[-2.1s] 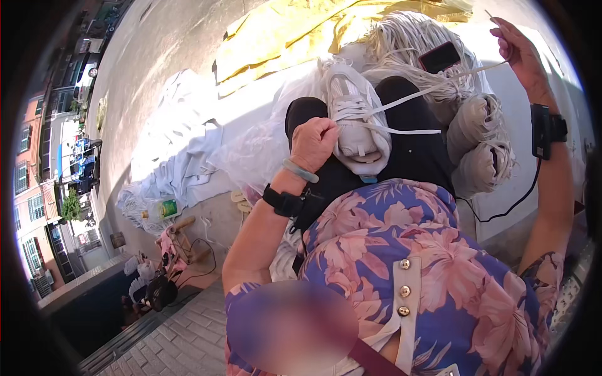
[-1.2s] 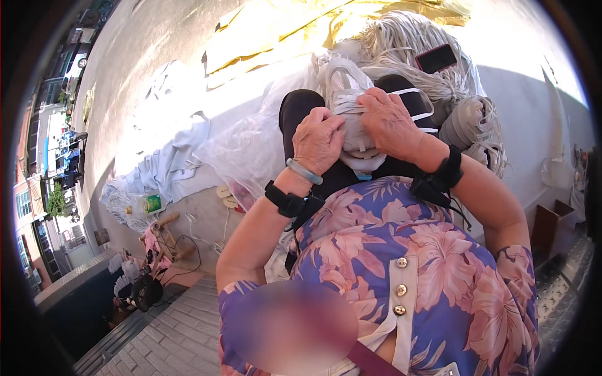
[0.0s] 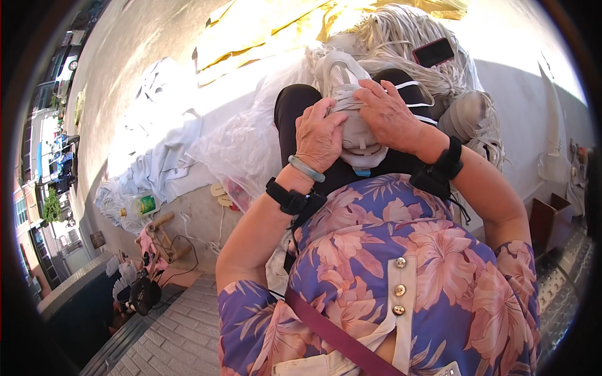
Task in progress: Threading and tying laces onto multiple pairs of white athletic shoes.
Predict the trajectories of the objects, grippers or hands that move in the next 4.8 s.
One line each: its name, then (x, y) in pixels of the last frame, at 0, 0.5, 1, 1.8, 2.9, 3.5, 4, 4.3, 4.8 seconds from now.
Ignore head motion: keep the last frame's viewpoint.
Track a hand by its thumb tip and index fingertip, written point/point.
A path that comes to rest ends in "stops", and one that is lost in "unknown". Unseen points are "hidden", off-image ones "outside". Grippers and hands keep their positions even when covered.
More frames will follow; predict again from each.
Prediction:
left hand: (340, 125)/(344, 117) (339, 125)/(344, 119) (337, 124)/(343, 118) (342, 121)/(343, 114) (342, 125)/(343, 116) (343, 120)/(343, 113) (242, 133)/(239, 133) (265, 144)/(259, 137) (309, 122)/(306, 120)
right hand: (371, 120)/(367, 114) (372, 120)/(368, 116) (368, 120)/(361, 112) (370, 113)/(364, 110) (356, 116)/(357, 115) (362, 119)/(356, 116) (402, 80)/(401, 73) (399, 74)/(398, 71) (389, 78)/(392, 95)

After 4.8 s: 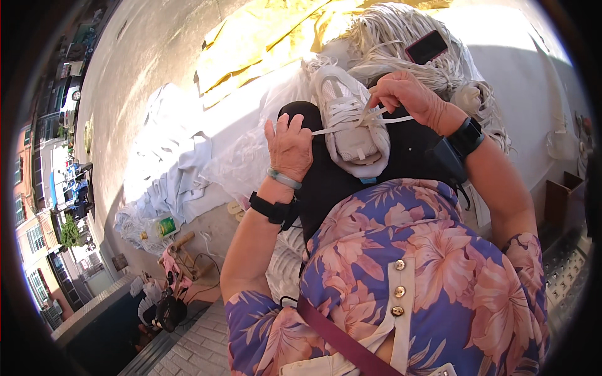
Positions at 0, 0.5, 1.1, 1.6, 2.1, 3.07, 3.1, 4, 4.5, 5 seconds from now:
white flat shoelace: (353, 118) (349, 119) (352, 118) (354, 118) (353, 119) (352, 114) (352, 114) (348, 118) (342, 114) (342, 109)
left hand: (310, 138)/(307, 136) (213, 179)/(212, 179) (213, 186)/(211, 184) (191, 191)/(191, 191) (207, 173)/(211, 188) (362, 144)/(358, 127) (362, 144)/(358, 126) (263, 129)/(270, 134) (322, 130)/(323, 134) (324, 117)/(324, 123)
right hand: (377, 87)/(383, 104) (370, 125)/(369, 112) (416, 127)/(417, 126) (488, 98)/(487, 93) (499, 73)/(501, 90) (373, 113)/(375, 116) (373, 113)/(375, 116) (368, 118)/(380, 115) (358, 148)/(353, 140) (360, 142)/(351, 128)

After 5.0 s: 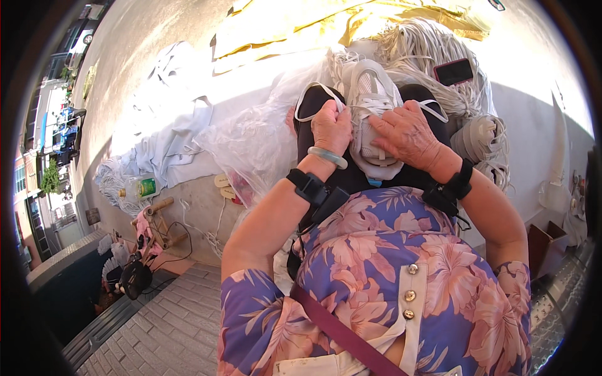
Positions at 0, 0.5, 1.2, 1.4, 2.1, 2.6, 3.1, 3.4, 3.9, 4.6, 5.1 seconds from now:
white flat shoelace: (371, 105) (371, 105) (374, 108) (375, 108) (377, 112) (380, 115) (381, 116) (380, 115) (390, 114) (390, 112) (382, 119)
left hand: (348, 108)/(347, 114) (356, 114)/(347, 117) (370, 140)/(355, 124) (362, 136)/(356, 128) (360, 134)/(360, 124) (346, 123)/(338, 118) (339, 108)/(350, 111) (348, 120)/(345, 122) (375, 121)/(374, 116) (387, 129)/(386, 122) (324, 142)/(322, 142)
right hand: (381, 142)/(377, 126) (383, 136)/(377, 119) (370, 132)/(372, 131) (369, 131)/(374, 128) (407, 147)/(411, 149) (470, 176)/(475, 175) (420, 150)/(418, 127) (421, 151)/(422, 146) (406, 156)/(417, 133) (399, 134)/(399, 128) (401, 144)/(398, 126)

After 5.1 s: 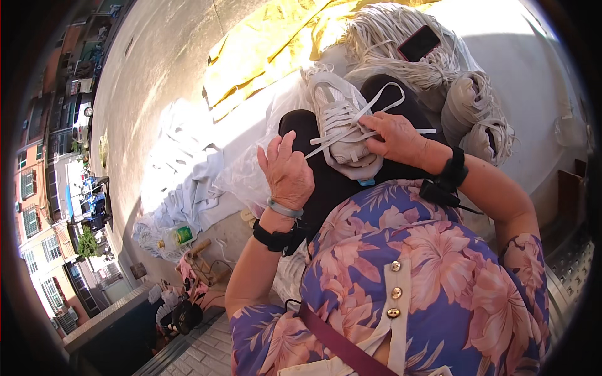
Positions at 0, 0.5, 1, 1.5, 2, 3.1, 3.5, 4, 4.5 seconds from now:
white flat shoelace: (346, 124) (342, 127) (343, 126) (343, 129) (345, 128) (342, 117) (338, 123) (337, 125) (333, 123)
left hand: (302, 163)/(299, 164) (280, 182)/(272, 174) (313, 163)/(310, 163) (287, 181)/(286, 179) (236, 199)/(235, 202) (348, 148)/(352, 148) (282, 145)/(284, 147) (269, 161)/(270, 165) (319, 143)/(316, 144)
right hand: (372, 141)/(365, 125) (368, 123)/(371, 113) (373, 120)/(373, 119) (443, 125)/(442, 122) (494, 103)/(495, 103) (370, 121)/(367, 120) (370, 123)/(369, 121) (364, 127)/(367, 124) (352, 157)/(352, 155)

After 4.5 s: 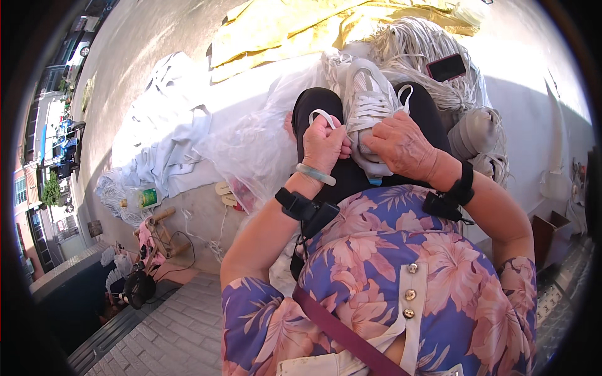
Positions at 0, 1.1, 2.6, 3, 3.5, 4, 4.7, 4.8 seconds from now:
left hand: (344, 126)/(341, 126) (344, 115)/(341, 115) (358, 141)/(357, 125) (362, 142)/(360, 127) (384, 133)/(382, 132) (386, 128)/(382, 128) (287, 174)/(281, 174) (296, 163)/(292, 158)
right hand: (377, 150)/(379, 148) (375, 133)/(366, 121) (378, 144)/(380, 145) (447, 172)/(453, 170) (387, 142)/(396, 129) (393, 133)/(395, 129) (395, 140)/(401, 128) (402, 131)/(406, 124)

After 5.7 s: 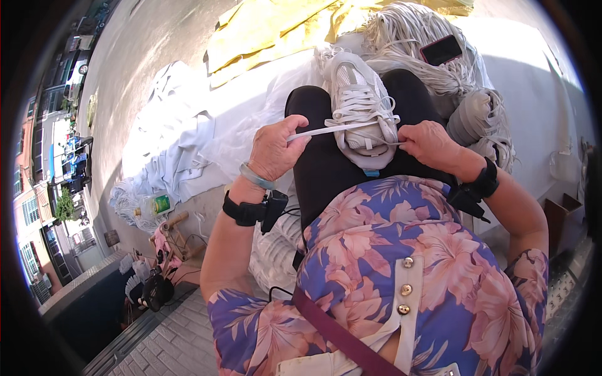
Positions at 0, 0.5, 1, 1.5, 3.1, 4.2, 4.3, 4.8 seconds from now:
white flat shoelace: (361, 113) (359, 113) (360, 109) (362, 104) (354, 98) stops
left hand: (302, 134)/(303, 127) (289, 135)/(281, 141) (353, 154)/(347, 170) (379, 136)/(377, 139) (376, 122)/(376, 124) (378, 121)/(382, 124) stops
right hand: (406, 148)/(409, 142) (426, 126)/(427, 123) (410, 122)/(412, 135) (393, 111)/(390, 117) (387, 114)/(389, 117) (390, 63)/(377, 62) (391, 63)/(376, 64) (386, 77)/(377, 78)

